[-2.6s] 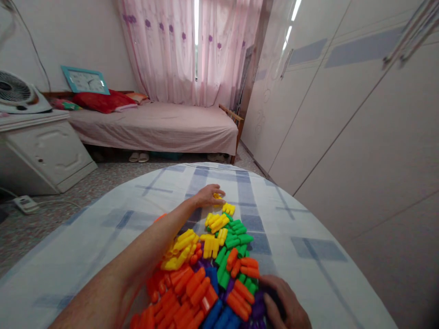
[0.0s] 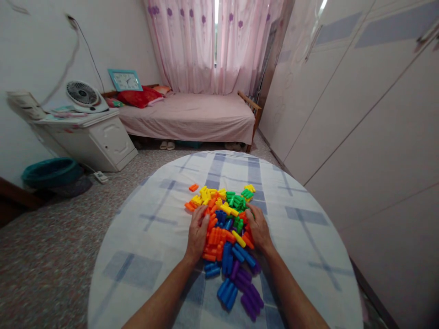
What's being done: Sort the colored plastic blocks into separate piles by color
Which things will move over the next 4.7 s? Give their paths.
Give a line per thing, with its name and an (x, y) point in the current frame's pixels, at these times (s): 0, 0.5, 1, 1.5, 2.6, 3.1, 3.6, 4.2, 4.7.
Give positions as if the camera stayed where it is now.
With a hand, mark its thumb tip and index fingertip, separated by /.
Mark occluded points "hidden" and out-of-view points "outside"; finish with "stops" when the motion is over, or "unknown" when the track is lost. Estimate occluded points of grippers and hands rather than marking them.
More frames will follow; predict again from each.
pile of colored plastic blocks: (226, 234) (230, 239) (228, 234) (232, 247) (226, 229) (231, 231) (231, 238) (227, 240) (228, 234)
left hand: (206, 214)/(208, 206) (212, 203)/(217, 197) (205, 191)/(210, 187) (224, 200)/(228, 196) (221, 251)/(220, 228) (215, 190)/(215, 187) unknown
right hand: (248, 210)/(245, 204) (259, 202)/(251, 197) (241, 191)/(235, 189) (233, 206)/(228, 198) (236, 250)/(230, 232) (272, 213)/(269, 205) (254, 200)/(251, 194) (272, 237)/(271, 223) (250, 223)/(252, 213)

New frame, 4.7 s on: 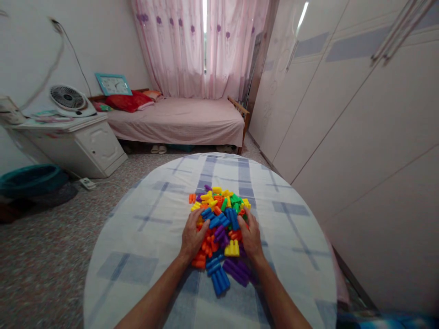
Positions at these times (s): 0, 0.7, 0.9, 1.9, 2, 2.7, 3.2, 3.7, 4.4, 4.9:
pile of colored plastic blocks: (221, 228) (220, 234) (219, 225) (217, 223) (217, 223) (214, 232) (211, 224) (212, 213) (214, 215) (214, 220)
left hand: (207, 220)/(205, 209) (206, 294)/(205, 240) (213, 276)/(213, 238) (195, 206)/(193, 200) (198, 207)/(195, 199) (219, 195)/(223, 189) (207, 288)/(206, 248) (217, 207)/(212, 191) (188, 190)/(192, 186) (215, 181)/(214, 179)
right hand: (240, 217)/(242, 208) (233, 295)/(240, 247) (225, 274)/(227, 242) (250, 202)/(251, 197) (245, 204)/(246, 198) (230, 204)/(228, 200) (215, 280)/(216, 243) (219, 202)/(218, 188) (243, 185)/(241, 180) (218, 182)/(215, 182)

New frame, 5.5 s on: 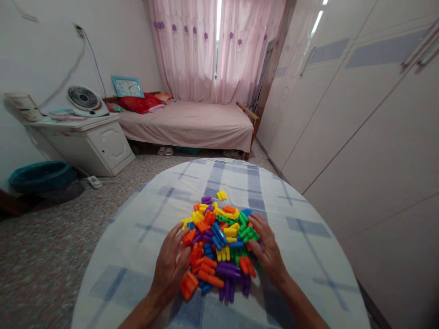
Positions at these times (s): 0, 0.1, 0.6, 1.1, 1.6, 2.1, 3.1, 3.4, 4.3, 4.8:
pile of colored plastic blocks: (219, 245) (220, 245) (221, 240) (220, 244) (218, 224) (222, 229) stops
left hand: (187, 247)/(189, 229) (183, 252)/(180, 233) (218, 230)/(217, 217) outside/(213, 267) (211, 273)/(212, 236) (196, 230)/(194, 217) (173, 221)/(179, 213) (173, 221)/(180, 213) (156, 277)/(154, 254) (155, 277)/(152, 255)
right hand: (249, 240)/(247, 219) (260, 236)/(260, 221) (237, 223)/(234, 215) (243, 294)/(252, 248) (214, 266)/(223, 232) (256, 216)/(258, 206) (243, 195)/(239, 199) (265, 217)/(262, 210) (268, 273)/(271, 256) (269, 273)/(272, 257)

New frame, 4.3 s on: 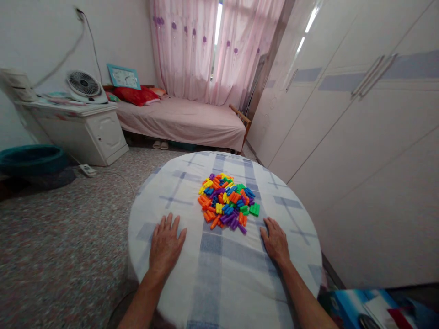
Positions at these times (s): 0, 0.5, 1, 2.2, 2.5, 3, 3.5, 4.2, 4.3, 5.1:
long green plastic block: (254, 209) (254, 209) (254, 209) (254, 209) (254, 209) (255, 210) (250, 214) (249, 220) stops
left hand: (185, 230)/(179, 217) (183, 230)/(178, 218) (182, 230)/(177, 218) (183, 229)/(177, 219) (184, 228)/(181, 220) (247, 223)/(249, 217) (244, 221)/(245, 217) (244, 224)/(247, 213) (245, 225)/(247, 214) (244, 224)/(246, 218)
right hand: (263, 228)/(264, 220) (264, 228)/(265, 220) (264, 228)/(265, 220) (247, 224)/(246, 215) (249, 211)/(244, 208) (255, 212)/(259, 203) (250, 217)/(251, 204) (253, 214)/(245, 212) stops

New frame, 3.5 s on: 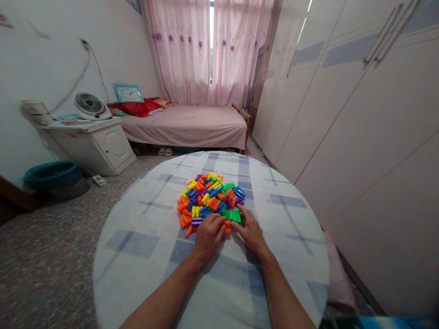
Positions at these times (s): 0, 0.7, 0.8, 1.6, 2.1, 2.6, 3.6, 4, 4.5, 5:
long green plastic block: (235, 217) (231, 223) (233, 226) stops
left hand: (224, 225)/(227, 220) (226, 229)/(229, 216) (226, 230)/(230, 217) (225, 229)/(228, 222) (225, 229)/(228, 221) (225, 229)/(227, 221) (224, 229)/(227, 222) (218, 223)/(220, 219) (217, 223)/(221, 211) (224, 228)/(229, 215)
right hand: (233, 220)/(236, 205) (234, 217)/(228, 214) (235, 215)/(228, 215) (236, 216)/(228, 216) (235, 215)/(228, 216) (235, 215)/(228, 215) (260, 210)/(271, 201) (257, 211)/(260, 204) (249, 214)/(249, 206) (243, 213)/(240, 208)

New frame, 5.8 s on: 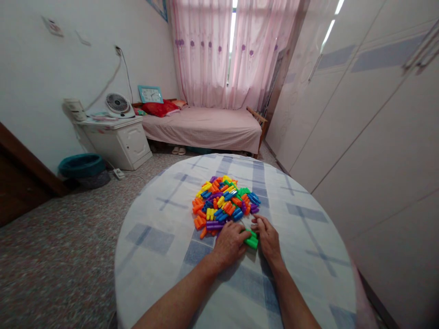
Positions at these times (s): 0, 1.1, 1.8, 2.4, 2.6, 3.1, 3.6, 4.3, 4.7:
pile of colored plastic blocks: (224, 204) (224, 204) (224, 204) (227, 205) (229, 206) (230, 209) (230, 209) (225, 214) (226, 207)
long green plastic block: (252, 239) (173, 203) (173, 204) (168, 201) stops
small green plastic block: hidden hidden (177, 206) (186, 201) (186, 201) (177, 198) stops
left hand: (247, 245)/(252, 238) (172, 208)/(173, 201) (173, 207)/(175, 198) (214, 215)/(208, 198) (228, 216)/(222, 201) (200, 204)/(202, 200) unknown
right hand: (258, 218)/(253, 215) (255, 221)/(252, 217) (254, 222)/(251, 218) (254, 222)/(250, 217) (253, 221)/(250, 217) (262, 220)/(260, 216) (258, 193)/(260, 191) (236, 250)/(236, 217) (233, 246)/(231, 221)

